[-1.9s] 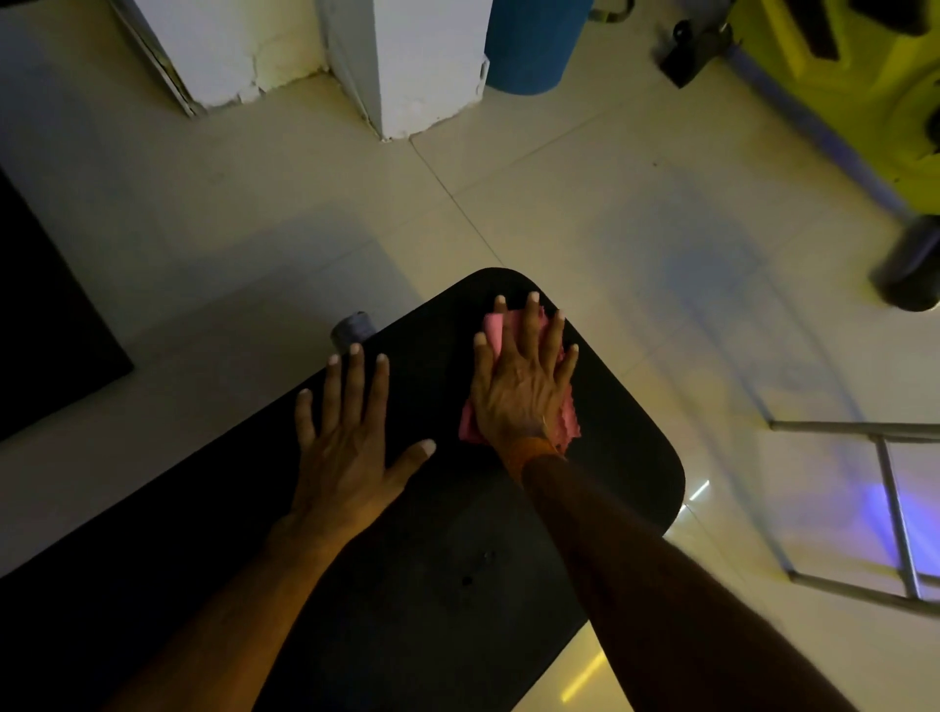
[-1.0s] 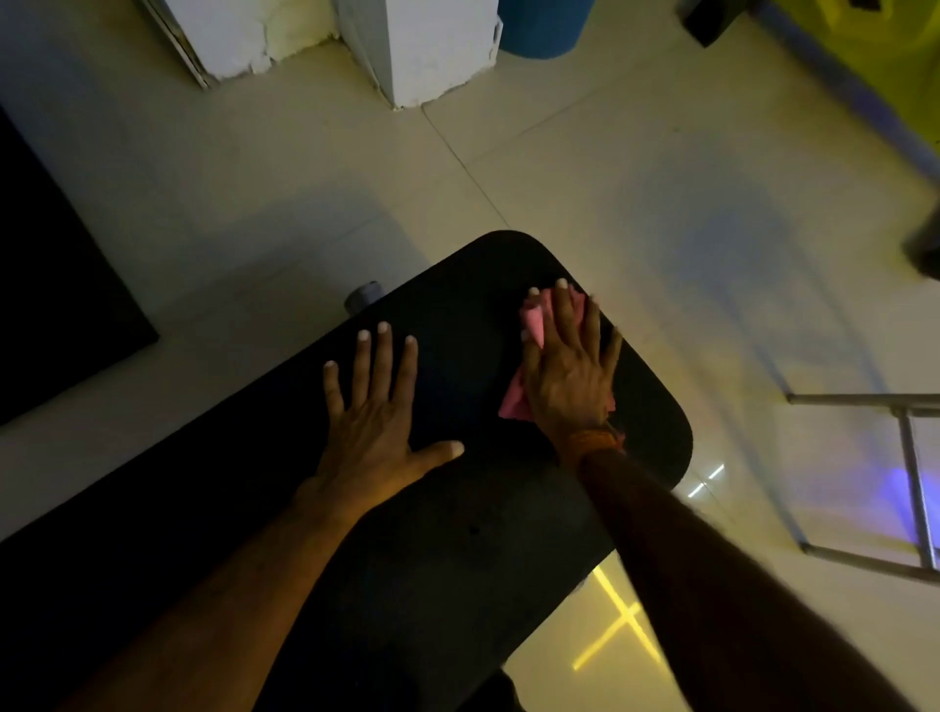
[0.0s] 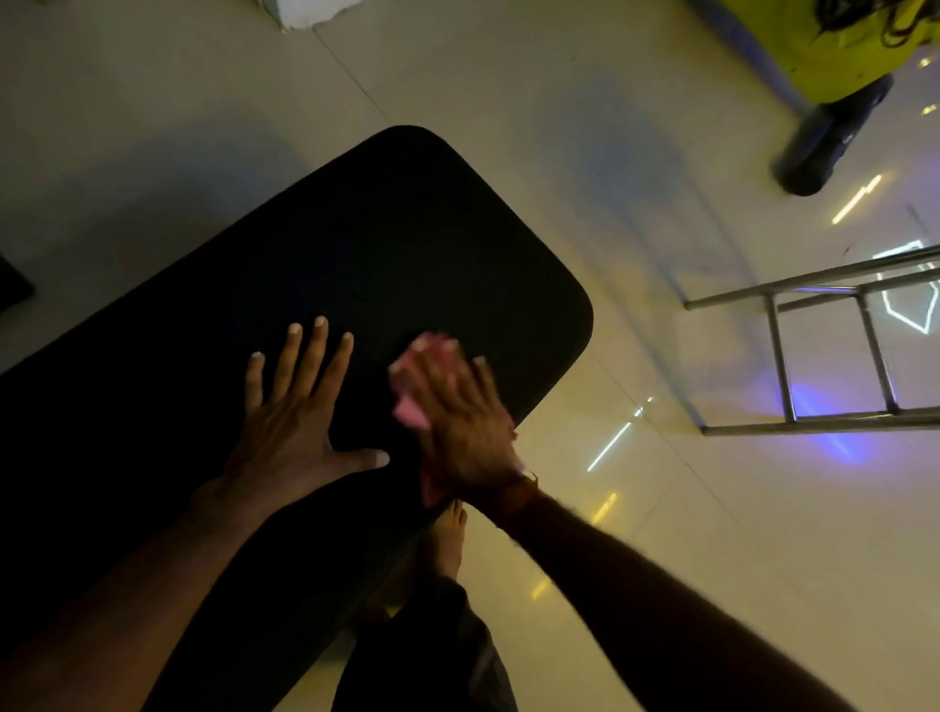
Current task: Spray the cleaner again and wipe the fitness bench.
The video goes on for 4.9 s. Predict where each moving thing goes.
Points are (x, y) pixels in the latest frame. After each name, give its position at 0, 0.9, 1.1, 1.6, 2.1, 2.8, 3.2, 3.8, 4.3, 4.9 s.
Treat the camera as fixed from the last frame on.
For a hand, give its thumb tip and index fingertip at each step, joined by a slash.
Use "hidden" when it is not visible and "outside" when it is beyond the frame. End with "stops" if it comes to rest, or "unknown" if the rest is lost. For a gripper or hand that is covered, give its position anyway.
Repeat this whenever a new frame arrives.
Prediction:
pink cloth: (446, 415) (267, 268) (327, 269) (355, 453) (405, 499) (273, 354) (115, 374) (53, 429) (124, 491) (255, 578)
left hand: (395, 453)/(341, 330) (263, 460)/(144, 355) (269, 473)/(137, 372) (303, 544)/(197, 426) (254, 677)/(156, 541) (154, 632)/(14, 526) (170, 620)/outside (145, 677)/outside outside outside
right hand: (408, 412)/(409, 357) (209, 256)/(216, 209) (297, 258)/(270, 209) (318, 466)/(292, 406) (371, 490)/(379, 427) (230, 341)/(243, 287) (37, 383)/(37, 329) outside (63, 520)/(25, 456) (220, 590)/(189, 531)

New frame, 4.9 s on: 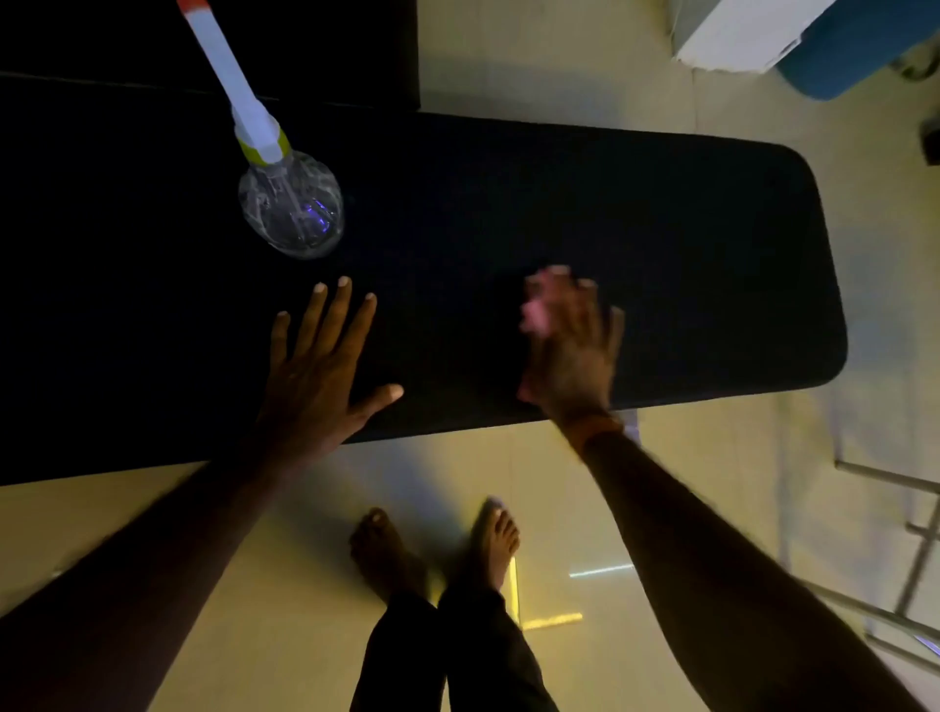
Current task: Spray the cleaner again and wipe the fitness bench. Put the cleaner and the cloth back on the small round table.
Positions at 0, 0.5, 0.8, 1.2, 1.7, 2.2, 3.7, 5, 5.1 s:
pink cloth: (558, 335) (502, 351) (477, 311) (417, 277) (462, 164) (446, 166) (508, 389) hidden hidden
clear spray bottle with white and orange nozzle: (279, 176) (279, 176) (279, 176) (279, 176) (279, 176) (279, 176) (320, 229) hidden hidden
left hand: (399, 384)/(362, 298) (340, 377)/(321, 316) (329, 368)/(300, 310) (357, 376)/(325, 309) (402, 329)/(340, 276) (403, 330)/(340, 273) (353, 128)/(322, 169) unknown
right hand: (536, 324)/(548, 276) (479, 333)/(507, 291) (446, 295)/(470, 252) (384, 292)/(376, 236) (424, 144)/(442, 99) (405, 166)/(401, 114) (499, 294)/(500, 327) unknown

